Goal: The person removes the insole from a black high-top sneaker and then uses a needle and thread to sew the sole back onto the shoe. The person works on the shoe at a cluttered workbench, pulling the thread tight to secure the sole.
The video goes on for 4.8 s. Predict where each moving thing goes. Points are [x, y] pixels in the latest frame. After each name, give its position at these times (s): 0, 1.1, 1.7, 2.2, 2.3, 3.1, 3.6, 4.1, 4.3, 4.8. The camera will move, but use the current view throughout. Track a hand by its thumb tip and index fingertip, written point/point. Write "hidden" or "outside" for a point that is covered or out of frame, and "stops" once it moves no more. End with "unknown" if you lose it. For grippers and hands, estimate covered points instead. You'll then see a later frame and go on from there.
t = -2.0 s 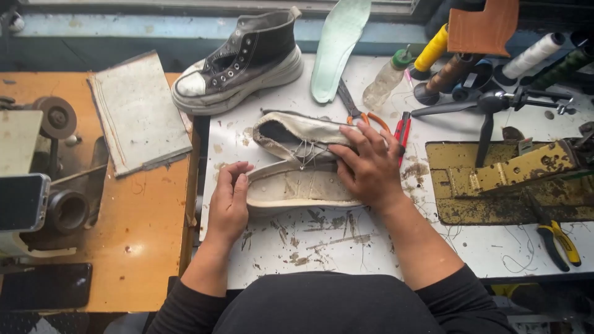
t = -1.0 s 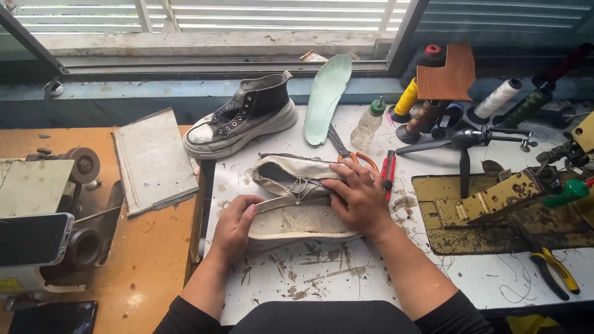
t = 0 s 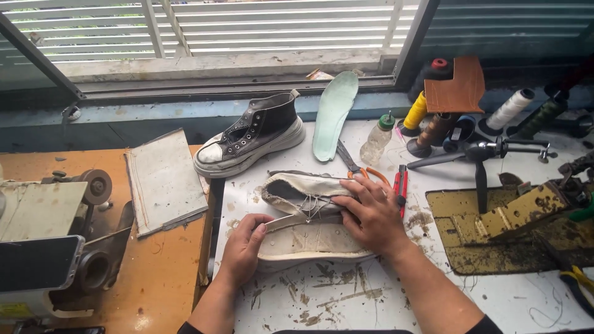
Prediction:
right hand: [341, 212]/[334, 201] [342, 213]/[334, 201] [344, 208]/[337, 197] [343, 207]/[337, 196] [343, 209]/[337, 197] [345, 209]/[338, 197] [384, 196]/[374, 184] [395, 185]/[386, 174] [391, 201]/[385, 188] [374, 216]/[371, 206]

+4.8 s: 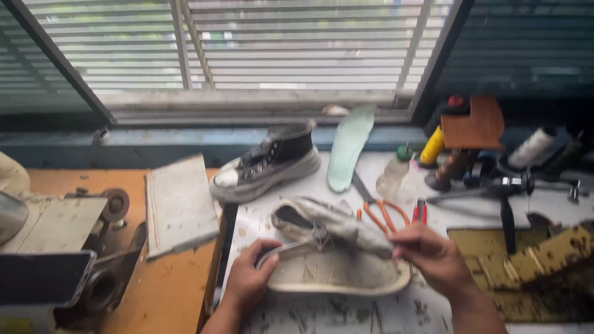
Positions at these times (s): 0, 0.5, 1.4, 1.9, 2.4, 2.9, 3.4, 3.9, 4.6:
black high-top sneaker upper without sole: [334, 227] [334, 226] [335, 227] [328, 226] [334, 235] [369, 270] [396, 294] [416, 291] [321, 320]
off-white rubber shoe sole: [336, 271] [334, 273] [322, 273] [336, 270] [338, 273] [332, 281] [338, 291] [343, 293] [299, 279]
left hand: [275, 259]/[279, 249] [275, 259]/[281, 250] [271, 259]/[275, 247] [295, 253]/[289, 242] [301, 249]/[296, 252] [304, 244]/[296, 249] [309, 248]/[300, 254] [308, 249]/[301, 255] [326, 276]/[308, 248]
right hand: [395, 253]/[392, 242] [400, 245]/[399, 227] [283, 248]/[306, 195] [318, 239]/[311, 215] [317, 245]/[314, 237] [365, 247]/[353, 259] [380, 295]/[378, 291] [444, 274]/[399, 286] outside/[326, 318]

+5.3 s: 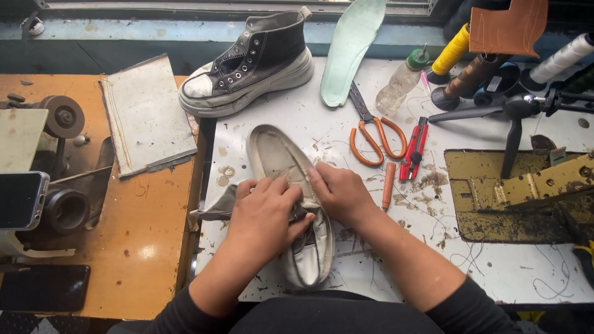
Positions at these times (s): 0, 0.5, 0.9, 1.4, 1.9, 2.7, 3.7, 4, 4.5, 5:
black high-top sneaker upper without sole: [288, 227] [287, 220] [287, 217] [263, 238] [282, 178] [361, 174] [357, 159] [349, 119] [337, 129] [320, 156]
off-white rubber shoe sole: [292, 199] [301, 190] [306, 182] [321, 162] [314, 174] hidden [323, 190] stops
left hand: [312, 219]/[295, 204] [328, 198]/[308, 197] [315, 193]/[301, 202] [271, 222]/[263, 229] [251, 146]/[242, 157] [320, 177]/[322, 148] [343, 126]/[371, 93] [330, 135]/[355, 98] [335, 178]/[354, 144] [303, 190]/[324, 159]
right hand: [311, 172]/[325, 187] [319, 172]/[326, 156] [327, 165]/[329, 142] [345, 148]/[343, 125] [332, 150]/[332, 128] [426, 55]/[436, 26] [383, 159]/[396, 95] [394, 142]/[379, 122] [369, 195]/[384, 120] [358, 185]/[332, 186]

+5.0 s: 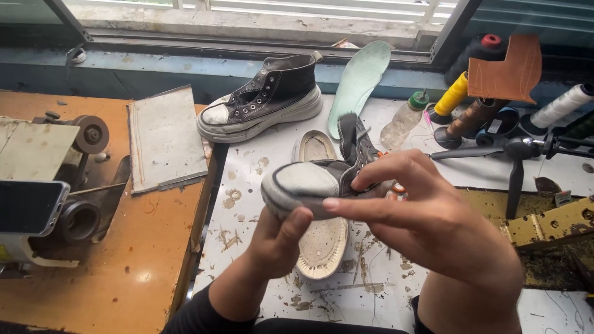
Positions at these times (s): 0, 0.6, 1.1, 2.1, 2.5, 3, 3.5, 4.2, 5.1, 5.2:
black high-top sneaker upper without sole: [325, 181] [306, 185] [293, 181] [301, 156] [333, 159] [333, 174] [327, 173] [323, 166] [328, 191] [328, 196]
orange-handled awl: [396, 217] [396, 217] [396, 217] hidden hidden [397, 222] [382, 215] hidden [409, 171] [411, 174]
left hand: [308, 212]/[329, 185] [294, 222]/[304, 194] [286, 210]/[284, 194] [292, 189]/[293, 177] [343, 220]/[338, 203] [336, 242]/[320, 226] [341, 234]/[345, 211] [345, 218]/[352, 186] [332, 175]/[342, 135] [336, 177]/[344, 132]
right hand: [359, 211]/[334, 209] [341, 215]/[313, 213] [431, 192]/[418, 181] unknown

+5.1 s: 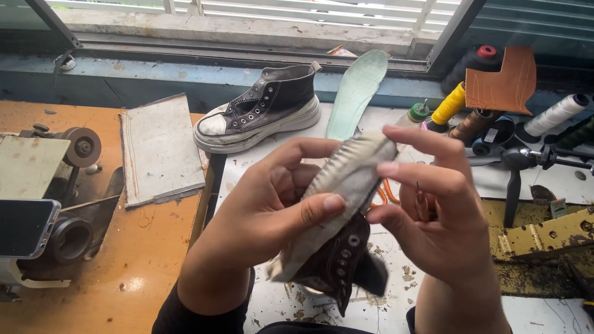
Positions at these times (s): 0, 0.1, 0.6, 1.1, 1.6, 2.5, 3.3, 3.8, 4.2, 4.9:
black high-top sneaker upper without sole: [336, 218] [335, 223] [351, 223] [337, 229] [337, 230] [340, 237] [368, 243] [366, 230] [359, 226] [358, 227]
orange-handled awl: [422, 204] [425, 208] [439, 232] hidden hidden hidden [493, 239] hidden hidden hidden
left hand: [341, 204]/[348, 159] [346, 207]/[350, 156] [360, 261]/[361, 209] [342, 249]/[359, 187] [342, 238]/[357, 184] [350, 230]/[360, 176] [379, 245]/[397, 201] [360, 238]/[375, 186] [354, 241]/[368, 189] [350, 246]/[360, 190]
right hand: [378, 217]/[389, 182] [383, 219]/[385, 178] [445, 255]/[446, 198] [397, 264]/[373, 247] [410, 274]/[376, 246] [391, 252]/[380, 236] [458, 244]/[470, 259] [427, 265]/[405, 245] [420, 278]/[389, 247] [408, 280]/[387, 244]

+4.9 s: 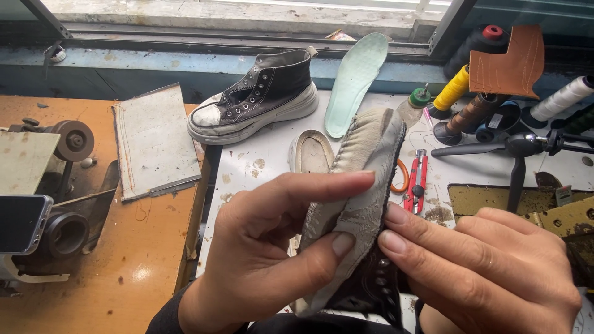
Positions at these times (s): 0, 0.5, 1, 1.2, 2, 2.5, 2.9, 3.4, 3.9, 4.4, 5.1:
black high-top sneaker upper without sole: [357, 218] [338, 227] [367, 232] [369, 227] [353, 220] [345, 205] [351, 211] [353, 218] [335, 226] [338, 221] [350, 222]
left hand: [349, 238]/[360, 179] [335, 246]/[341, 184] [355, 250]/[383, 190] [353, 248]/[380, 192] [355, 237]/[371, 186] [352, 231]/[362, 186] [352, 236]/[362, 187] [347, 234]/[361, 188] [328, 238]/[339, 182] [334, 232]/[346, 180] [348, 244]/[364, 192]
right hand: [411, 273]/[389, 235] [378, 250]/[386, 239] [485, 289]/[476, 259] [433, 277]/[421, 248] [422, 272]/[392, 241] [434, 253]/[379, 233] [422, 259]/[380, 242] [422, 277]/[378, 241] [369, 254]/[378, 241] [387, 259]/[381, 239] [381, 271]/[385, 247]

